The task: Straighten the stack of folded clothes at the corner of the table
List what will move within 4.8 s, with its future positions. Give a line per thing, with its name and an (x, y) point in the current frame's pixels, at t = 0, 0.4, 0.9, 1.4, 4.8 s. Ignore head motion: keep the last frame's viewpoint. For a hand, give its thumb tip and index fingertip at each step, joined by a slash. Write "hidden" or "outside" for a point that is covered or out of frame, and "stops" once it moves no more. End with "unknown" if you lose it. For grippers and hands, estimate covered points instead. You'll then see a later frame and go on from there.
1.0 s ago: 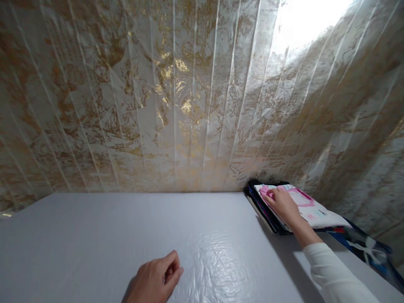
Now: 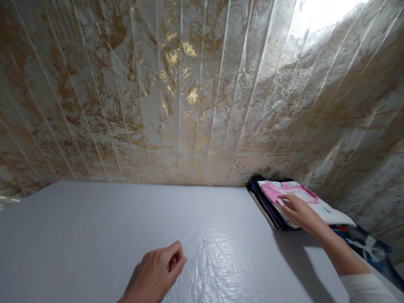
right hand: (280, 204)/(277, 199) (292, 218)/(280, 209) (293, 222)/(279, 207) (290, 231)/(278, 207) outside/(161, 295)

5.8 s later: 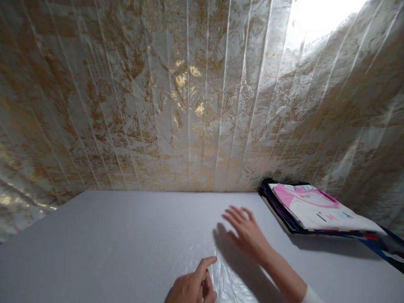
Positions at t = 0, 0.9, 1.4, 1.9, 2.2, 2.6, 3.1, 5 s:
left hand: (205, 301)/(217, 263) outside outside unknown
right hand: (232, 238)/(223, 221) (292, 209)/(288, 203) (289, 188)/(289, 192) (263, 208)/(259, 200) outside/(181, 279) outside/(180, 277) outside/(180, 277) (293, 215)/(295, 206)

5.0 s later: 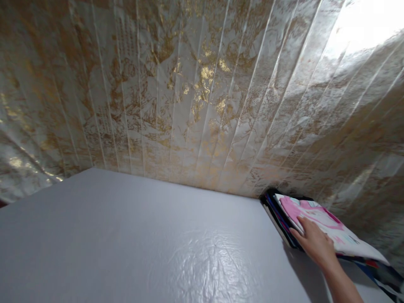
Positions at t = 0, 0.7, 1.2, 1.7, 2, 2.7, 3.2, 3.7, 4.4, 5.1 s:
right hand: (293, 226)/(296, 218) (295, 227)/(295, 218) (291, 234)/(294, 218) (292, 228)/(292, 215) (282, 226)/(283, 212) (232, 248)/(218, 255) (230, 243)/(221, 251) (292, 234)/(298, 219) (302, 242)/(292, 218) (309, 229)/(299, 217)

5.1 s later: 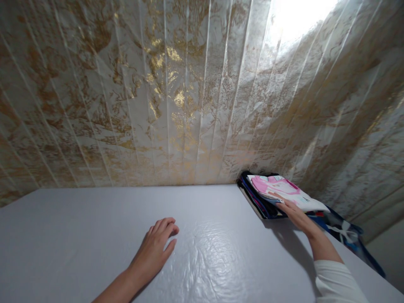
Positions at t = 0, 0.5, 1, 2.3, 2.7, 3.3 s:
right hand: (275, 201)/(267, 193) (278, 202)/(268, 196) (271, 190)/(272, 186) (259, 176)/(260, 179) unknown

